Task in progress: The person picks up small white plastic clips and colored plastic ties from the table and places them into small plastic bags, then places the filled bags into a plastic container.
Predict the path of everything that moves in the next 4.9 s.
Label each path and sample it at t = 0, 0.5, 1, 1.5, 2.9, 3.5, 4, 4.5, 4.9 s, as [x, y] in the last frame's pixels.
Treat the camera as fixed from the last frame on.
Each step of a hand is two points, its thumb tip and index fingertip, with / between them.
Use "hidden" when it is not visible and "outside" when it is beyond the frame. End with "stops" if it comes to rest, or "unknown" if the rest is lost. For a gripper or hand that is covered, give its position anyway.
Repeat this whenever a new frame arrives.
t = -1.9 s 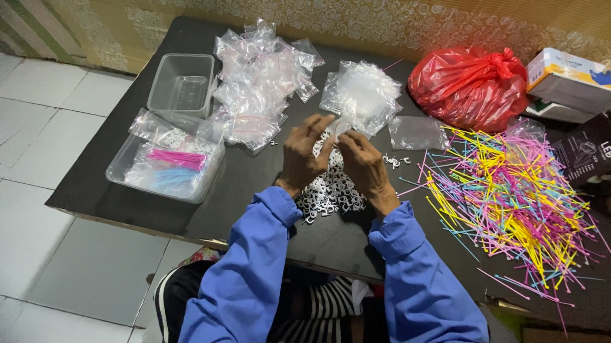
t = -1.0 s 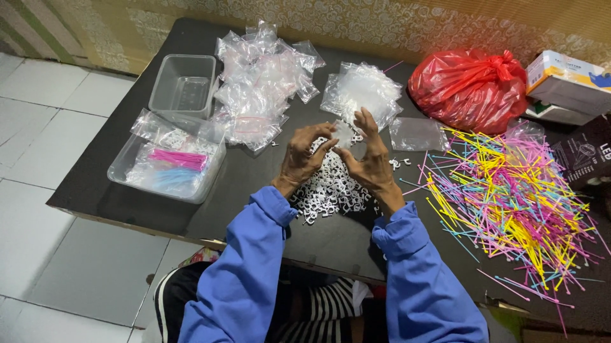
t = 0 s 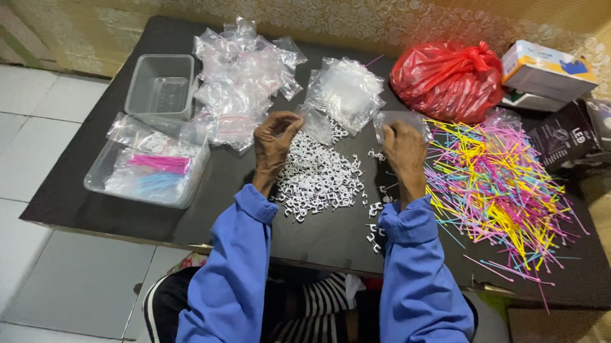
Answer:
small clear zip bag: [315, 124] [308, 123] [306, 125] [306, 127] [310, 155] [315, 158] [316, 159] [307, 144] [305, 146]
small white plastic clip: hidden hidden hidden hidden [342, 143] [325, 142] [323, 139] hidden hidden
left hand: [306, 119]/[299, 115] [297, 119]/[291, 116] [299, 122]/[290, 119] [303, 124]/[293, 122] [314, 154]/[310, 145] [325, 155]/[318, 145] [324, 155]/[319, 145] [311, 143]/[305, 131] [308, 145]/[303, 133]
right hand: [384, 125]/[390, 134] [354, 150]/[348, 144] [349, 145]/[341, 134] [333, 156]/[330, 142] [340, 149]/[341, 140] [324, 146]/[326, 140] [328, 144]/[320, 135] [346, 170]/[340, 162] [340, 170]/[335, 165]

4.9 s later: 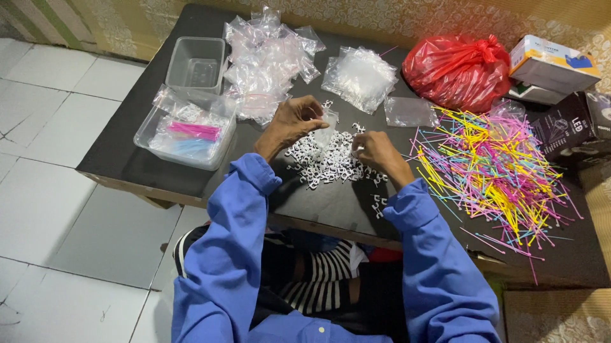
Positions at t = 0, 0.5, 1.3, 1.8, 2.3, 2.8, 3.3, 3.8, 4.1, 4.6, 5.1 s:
small clear zip bag: [326, 129] [330, 134] [328, 132] [319, 124] [321, 130] [321, 129] [318, 128] [317, 118] [316, 110] [311, 105] [314, 105]
small white plastic clip: [357, 150] [350, 116] [334, 107] hidden hidden hidden hidden hidden hidden hidden hidden
small white plastic clip: hidden hidden hidden [348, 146] [354, 127] [327, 106] hidden hidden hidden hidden hidden
left hand: [328, 127]/[324, 115] [334, 134]/[332, 123] [334, 128]/[332, 118] [323, 124]/[319, 112] [323, 129]/[320, 119] [325, 129]/[321, 118] [320, 127]/[315, 115] [317, 125]/[306, 90] [307, 118]/[308, 115] [314, 127]/[306, 110] [315, 126]/[305, 107]
right hand: [357, 156]/[352, 151] [349, 122]/[344, 114] [340, 109]/[335, 102] [350, 158]/[347, 147] [360, 136]/[354, 132] [329, 111]/[325, 103] [336, 133]/[326, 107] [314, 131]/[318, 124] [316, 127]/[322, 118] [316, 121]/[319, 115] [317, 119]/[318, 116]

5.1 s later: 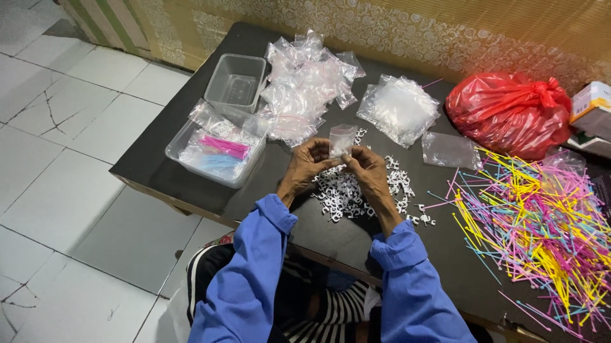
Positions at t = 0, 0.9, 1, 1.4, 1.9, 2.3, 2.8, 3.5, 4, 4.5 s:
small clear zip bag: [342, 141] [332, 136] [329, 136] [326, 138] [329, 138] [328, 137] [290, 133] [253, 115] [249, 113] hidden
left hand: [340, 163]/[332, 142] [331, 156]/[326, 144] [328, 154]/[323, 144] [330, 150]/[325, 151] [332, 147]/[329, 148] [331, 144]/[328, 144] [288, 136]/[278, 128] [247, 129]/[240, 125] [245, 125]/[231, 116] [247, 125]/[241, 117]
right hand: [343, 156]/[344, 153] [336, 151]/[336, 140] [334, 157]/[339, 144] [337, 154]/[340, 146] [337, 158]/[348, 144] [345, 152]/[349, 141] [298, 133]/[307, 119] [264, 118]/[269, 105] [266, 128]/[270, 134] [264, 138]/[267, 125]

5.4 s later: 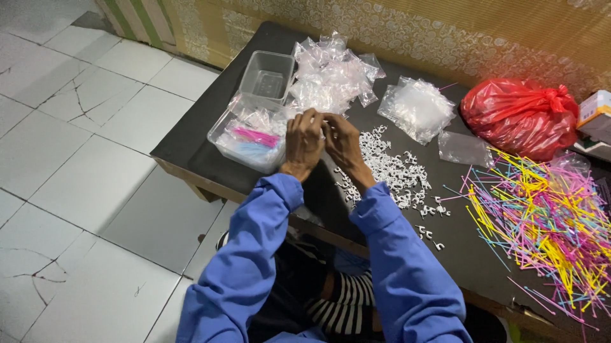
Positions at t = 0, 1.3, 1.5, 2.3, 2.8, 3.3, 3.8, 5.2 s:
larger clear plastic bag: hidden [442, 150] [429, 144] [419, 146] [409, 153] [405, 146] [409, 152] [400, 150]
left hand: [320, 126]/[324, 119] [387, 152]/[386, 139] [393, 143]/[379, 131] [395, 144]/[390, 142] [420, 167]/[406, 150] [411, 157]/[409, 159] [411, 166]/[418, 140] [411, 169]/[413, 163]
right hand: [324, 124]/[320, 117] [428, 146]/[427, 141] [440, 156]/[438, 153] [436, 158]/[436, 157] [416, 164]/[419, 161] [411, 161]/[413, 159] [427, 162]/[424, 161] [423, 166]/[431, 148]

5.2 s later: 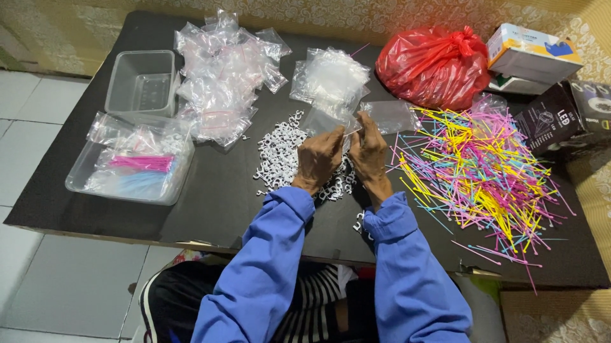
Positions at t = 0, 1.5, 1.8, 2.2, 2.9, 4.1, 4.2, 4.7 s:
larger clear plastic bag: [329, 122] [337, 131] [344, 142] [345, 148] [354, 153] stops
yellow plastic tie: hidden hidden hidden [424, 170] [450, 164] [354, 155] stops
left hand: [344, 138]/[345, 132] [340, 131]/[341, 142] [346, 140]/[345, 151] [345, 143]/[344, 154] [348, 145]/[348, 150] stops
right hand: [355, 132]/[358, 113] [406, 177]/[409, 171] [409, 178]/[410, 171] [426, 175]/[423, 169] [449, 164]/[451, 159] [413, 200]/[408, 192] [417, 207]/[412, 197] [414, 200]/[408, 193]

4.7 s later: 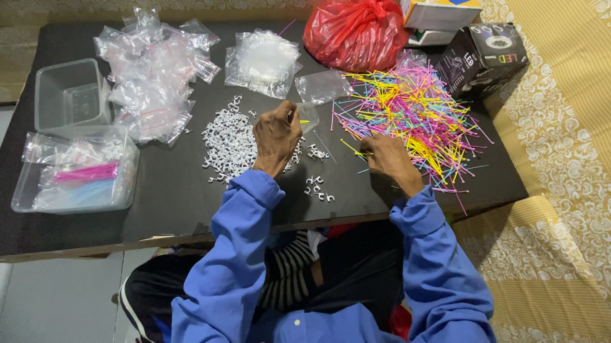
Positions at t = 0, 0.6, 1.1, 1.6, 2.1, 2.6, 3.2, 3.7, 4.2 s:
larger clear plastic bag: [305, 118] [305, 118] [305, 117] [312, 119] stops
yellow plastic tie: [304, 122] [305, 122] [304, 122] [311, 124] [319, 124] stops
yellow plastic tie: [353, 150] [344, 139] [347, 127] [357, 112] [325, 124] [332, 143] [330, 145] [330, 146] [338, 142]
left hand: [292, 112]/[295, 115] [294, 113]/[295, 114] [293, 112]/[295, 114] [303, 115]/[303, 118] [311, 115]/[312, 118] stops
right hand: [369, 156]/[363, 151] [347, 144]/[349, 137] [348, 135]/[349, 130] [364, 112]/[365, 106] [323, 116]/[318, 114] [340, 117]/[334, 111] [347, 156]/[344, 147] [342, 150]/[341, 144] [363, 128]/[365, 124]

